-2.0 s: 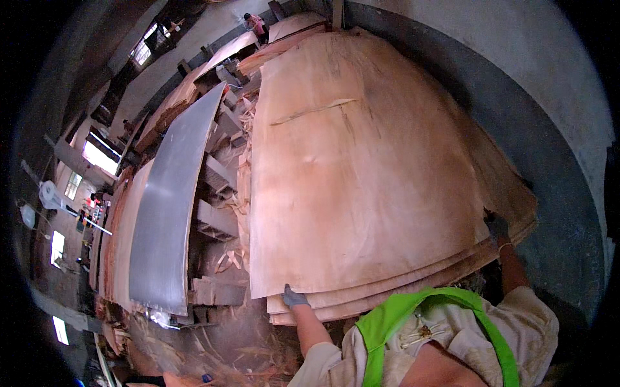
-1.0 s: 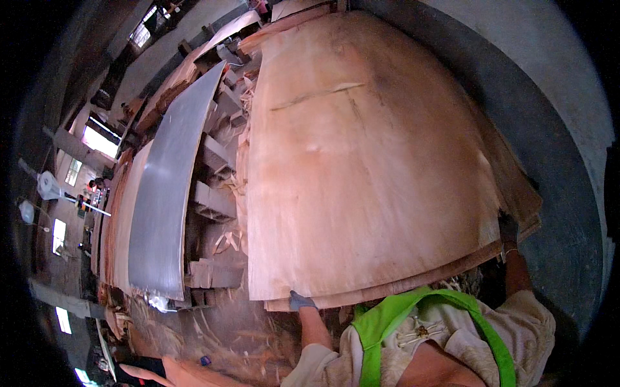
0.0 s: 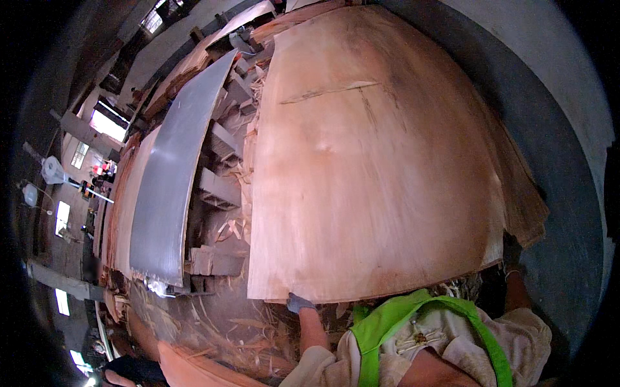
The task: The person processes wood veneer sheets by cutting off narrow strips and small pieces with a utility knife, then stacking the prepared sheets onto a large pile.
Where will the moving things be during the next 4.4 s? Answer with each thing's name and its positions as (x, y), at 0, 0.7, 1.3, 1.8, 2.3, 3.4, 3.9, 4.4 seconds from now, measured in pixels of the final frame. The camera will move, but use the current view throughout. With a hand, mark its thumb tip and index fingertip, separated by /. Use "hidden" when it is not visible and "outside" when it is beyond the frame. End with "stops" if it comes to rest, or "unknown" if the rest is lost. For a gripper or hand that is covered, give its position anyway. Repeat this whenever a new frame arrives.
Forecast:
large wood veneer sheet: (368, 155) (351, 190) (374, 202) (388, 173) (381, 150) (370, 141) stops
long thin bamboo stick: hidden hidden hidden hidden (500, 235) (477, 128) (463, 60) (404, 37)
left hand: (305, 293)/(294, 290) (272, 286)/(274, 284) (294, 286)/(298, 285) (301, 283)/(287, 275) (366, 286)/(362, 271) (367, 281)/(362, 269) (371, 282)/(366, 270) (376, 280)/(371, 268)
right hand: (505, 235)/(505, 234) (496, 227)/(498, 224) (498, 230)/(500, 223) (500, 228)/(505, 227) (507, 272)/(515, 267) (502, 191)/(502, 191) (521, 120)/(528, 123) (461, 102)/(470, 104)

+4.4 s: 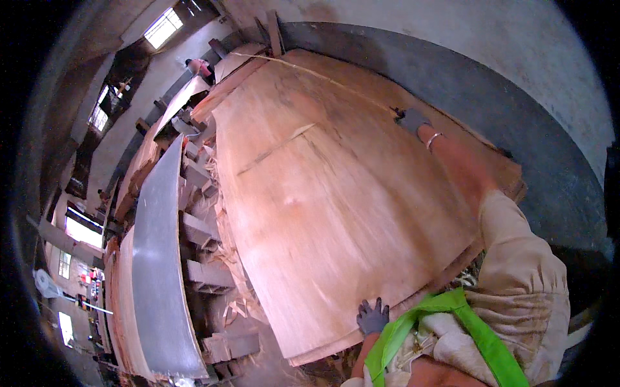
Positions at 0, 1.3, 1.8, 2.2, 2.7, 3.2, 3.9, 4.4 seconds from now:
long thin bamboo stick: (325, 78) (328, 131) (326, 159) (250, 219) (228, 222) (224, 207) (248, 164) (274, 170)
dark utility knife: (396, 112) (427, 230) (413, 249) (320, 292) (280, 303) (259, 283) (265, 265) (262, 274)
left hand: (387, 307)/(377, 299) (381, 311)/(373, 303) (329, 378)/(321, 370) outside (223, 370)/(220, 363) (199, 307)/(198, 299) (234, 222)/(232, 207) (255, 171)/(256, 169)
right hand: (395, 118)/(405, 114) (419, 236)/(420, 240) (404, 256)/(408, 258) (313, 297)/(319, 300) (274, 305)/(281, 308) (253, 286)/(262, 286) (262, 263)/(267, 267) (263, 271)/(261, 278)

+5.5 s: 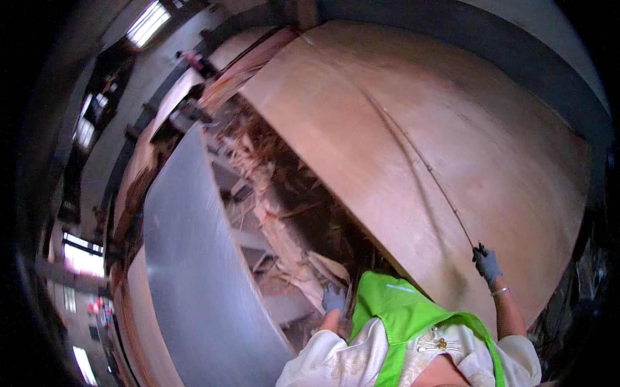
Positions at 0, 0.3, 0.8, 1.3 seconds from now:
long thin bamboo stick: (412, 145) (414, 163) (258, 288) outside
dark utility knife: (480, 250) (450, 302) (383, 374) outside
left hand: (343, 289)/(332, 283) (366, 324)/(351, 317) outside outside
right hand: (477, 252)/(479, 261) (474, 256)/(476, 253) (391, 329)/(393, 327) outside

